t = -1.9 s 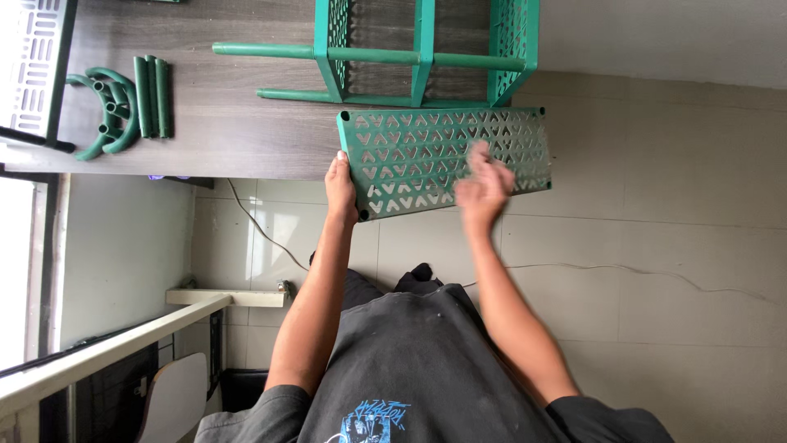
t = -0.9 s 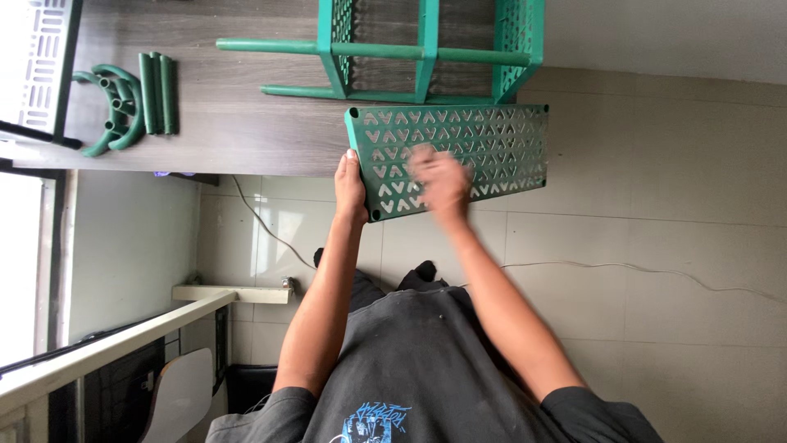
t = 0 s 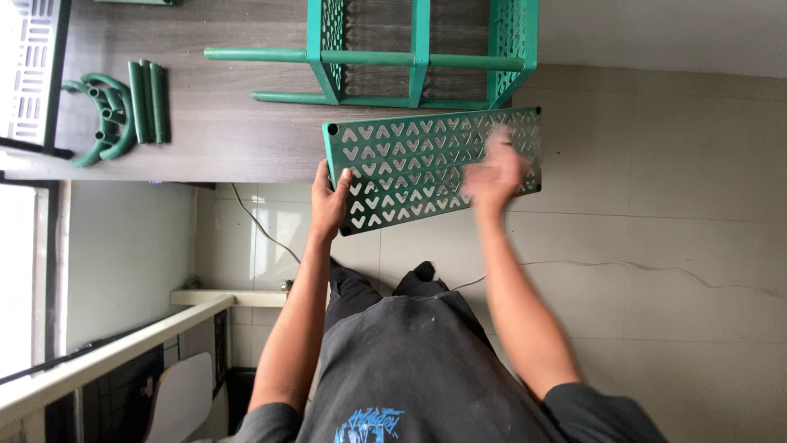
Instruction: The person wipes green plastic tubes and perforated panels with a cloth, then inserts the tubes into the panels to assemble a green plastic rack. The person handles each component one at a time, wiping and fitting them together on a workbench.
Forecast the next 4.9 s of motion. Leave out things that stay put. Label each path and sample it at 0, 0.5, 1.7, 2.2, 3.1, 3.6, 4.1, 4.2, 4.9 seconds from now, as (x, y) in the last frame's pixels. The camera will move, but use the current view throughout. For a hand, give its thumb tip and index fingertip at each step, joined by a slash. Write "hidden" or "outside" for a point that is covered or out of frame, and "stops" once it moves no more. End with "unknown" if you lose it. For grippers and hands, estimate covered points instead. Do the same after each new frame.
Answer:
green perforated shelf panel: (440, 165) (443, 165) (449, 169) (461, 161) (455, 158) (452, 155) (464, 158) (471, 152) (462, 158)
small pinkish-brown cloth: (497, 145) (429, 116) (464, 224) (471, 213) (480, 183) (401, 179) (418, 167) (381, 191) (593, 200)
left hand: (346, 168)/(345, 160) (340, 170)/(347, 163) (340, 168)/(354, 175) (360, 175)/(361, 167) (365, 188)/(358, 186) (359, 183)/(354, 182) (352, 183)/(353, 185) stops
right hand: (489, 161)/(491, 148) (432, 127)/(425, 122) (486, 203)/(467, 217) (491, 198)/(478, 205) (479, 190)/(474, 188) (418, 198)/(407, 188) (445, 185)/(440, 175) (402, 201)/(398, 197) (604, 201)/(585, 200)

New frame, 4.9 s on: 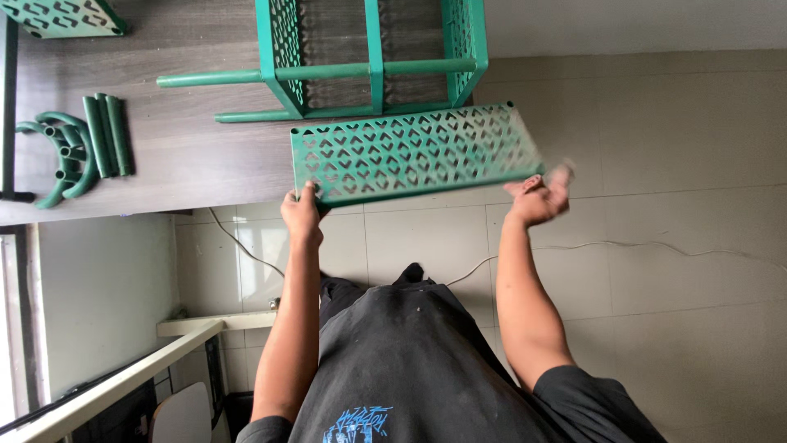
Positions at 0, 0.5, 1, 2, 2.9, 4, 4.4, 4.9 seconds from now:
green perforated shelf panel: (418, 153) (428, 160) (428, 164) (344, 143) (377, 161) (392, 169) (414, 146) (422, 146)
small pinkish-brown cloth: (548, 181) (467, 203) (476, 218) (482, 101) (532, 89) (503, 97) (529, 146) (460, 132)
left hand: (310, 184)/(312, 188) (322, 192)/(313, 191) (424, 114)/(403, 104) (352, 112)/(334, 112) (394, 134)/(371, 133) (415, 142)/(392, 136) (409, 130)/(386, 128) (413, 119)/(392, 126)
right hand: (559, 181)/(540, 182) (484, 176)/(471, 184) (490, 185)/(483, 172) (485, 114)/(483, 100) (528, 102)/(537, 76) (507, 108)/(514, 85) (534, 141)/(560, 118) (474, 139)/(476, 128)

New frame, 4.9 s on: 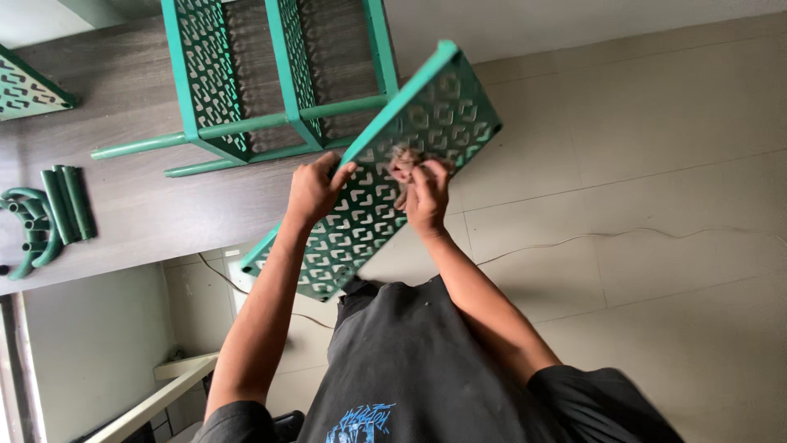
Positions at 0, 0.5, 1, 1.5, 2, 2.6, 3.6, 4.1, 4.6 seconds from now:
green perforated shelf panel: (369, 187) (374, 175) (435, 187) (456, 154) (432, 163) (410, 184) (391, 183) (388, 185) (372, 181)
small pinkish-brown cloth: (405, 167) (505, 174) (498, 190) (522, 189) (517, 188) (309, 190) (390, 150) (311, 158) (332, 193)
left hand: (355, 164)/(337, 172) (360, 175)/(338, 179) (444, 212)/(426, 199) (404, 191)/(379, 166) (304, 191)/(327, 200) (292, 202)/(310, 196) (278, 206)/(289, 198) (290, 201)/(297, 198) (310, 190)/(309, 179)
right hand: (420, 172)/(419, 162) (524, 153)/(504, 149) (533, 168)/(512, 158) (547, 167)/(537, 158) (547, 168)/(540, 175) (327, 195)/(311, 193) (399, 158)/(384, 146) (335, 177)/(321, 161) (336, 192)/(326, 170)

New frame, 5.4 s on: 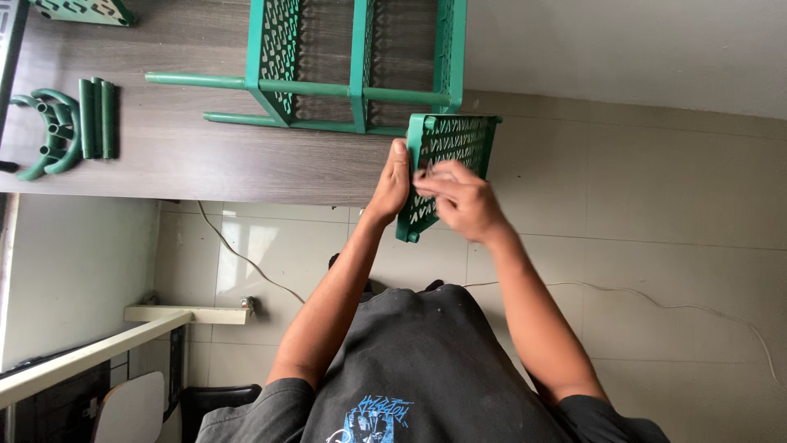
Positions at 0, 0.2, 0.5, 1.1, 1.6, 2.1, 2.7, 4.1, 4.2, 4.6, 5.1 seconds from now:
green perforated shelf panel: (450, 166) (443, 170) (447, 165) (474, 131) (472, 102) (481, 115) (478, 151) (497, 159) (502, 160) (465, 172) (440, 196)
small pinkish-brown cloth: (430, 178) (451, 131) (409, 176) (402, 185) (391, 192) (516, 146) (527, 134) (527, 216) (527, 211) (508, 227) (454, 159)
left hand: (396, 145)/(421, 149) (395, 142)/(425, 151) (386, 139)/(420, 148) (381, 139)/(384, 140) (355, 133)/(363, 130) (337, 143)/(351, 141) (338, 155)/(351, 156) (361, 152)/(356, 143) (375, 150)/(355, 126) (460, 115)/(430, 122) (434, 139)/(409, 148)
right hand: (444, 192)/(420, 181) (476, 156)/(453, 142) (434, 188)/(419, 190) (411, 201)/(396, 192) (408, 200)/(400, 203) (517, 157)/(506, 157) (522, 158)/(516, 149) (554, 186)/(536, 176) (556, 192)/(544, 176) (558, 204)/(528, 190) (462, 164)/(461, 162)

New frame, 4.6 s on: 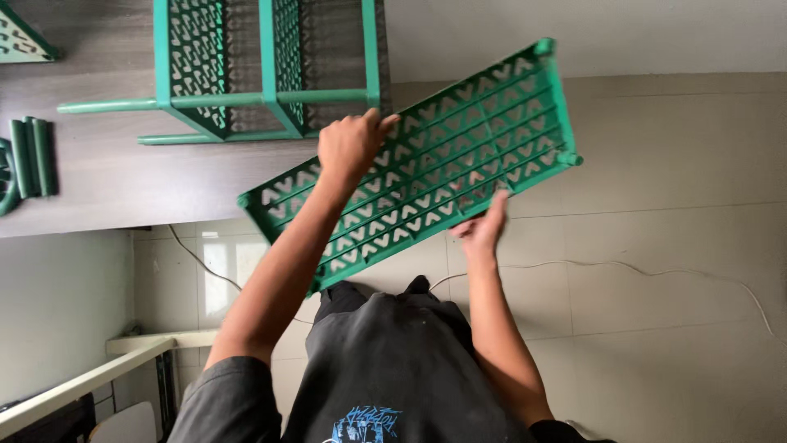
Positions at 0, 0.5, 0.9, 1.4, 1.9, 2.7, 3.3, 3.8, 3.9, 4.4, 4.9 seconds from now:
green perforated shelf panel: (414, 172) (392, 200) (383, 212) (375, 222) (367, 219) (355, 204) (380, 174) (405, 167) (419, 150) (437, 140) (480, 167)
small pinkish-brown cloth: (469, 221) (399, 162) (418, 130) (441, 143) (485, 145) (487, 134) (448, 190) (478, 167) (451, 177) (418, 158) (481, 213)
left hand: (397, 118)/(370, 127) (376, 144)/(355, 155) (367, 160)/(345, 171) (370, 169)/(346, 181) (368, 172)/(343, 181) (358, 157)/(331, 169) (354, 142)/(332, 158) (362, 150)/(347, 160) (362, 149)/(349, 159) (366, 154)/(359, 170) (447, 201)/(433, 191)
right hand: (513, 192)/(483, 182) (408, 165)/(406, 164) (432, 154)/(425, 144) (448, 157)/(437, 156) (490, 157)/(485, 145) (486, 159)/(492, 130) (444, 193)/(449, 183) (467, 186)/(477, 160) (448, 198)/(454, 176) (439, 167)/(439, 154) (523, 177)/(516, 166)

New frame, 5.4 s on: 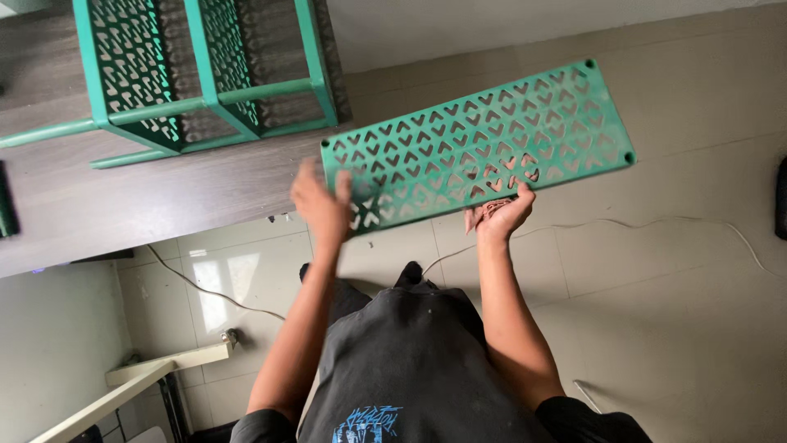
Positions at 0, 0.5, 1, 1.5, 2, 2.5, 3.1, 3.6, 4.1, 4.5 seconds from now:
green perforated shelf panel: (473, 148) (447, 146) (416, 154) (400, 160) (422, 104) (447, 74) (381, 72) (373, 66) (364, 59) (391, 96)
small pinkish-brown cloth: (489, 209) (475, 214) (411, 137) (474, 121) (323, 183) (421, 161) (327, 178) (331, 172) (345, 194) (304, 193)
left hand: (355, 176)/(319, 160) (297, 170)/(314, 179) (283, 169)/(302, 178) (262, 175)/(287, 176) (267, 166)/(293, 170) (246, 176)/(280, 168) (247, 135)/(276, 127) (249, 129)/(276, 123) (236, 138)/(265, 127) (242, 159)/(275, 161)
right hand: (522, 183)/(510, 180) (510, 176)/(502, 177) (406, 165)/(406, 169) (456, 127)/(459, 128) (346, 196)/(343, 190) (434, 153)/(434, 141) (341, 189)/(324, 184) (354, 191)/(340, 188) (361, 204)/(348, 207) (323, 193)/(314, 193)

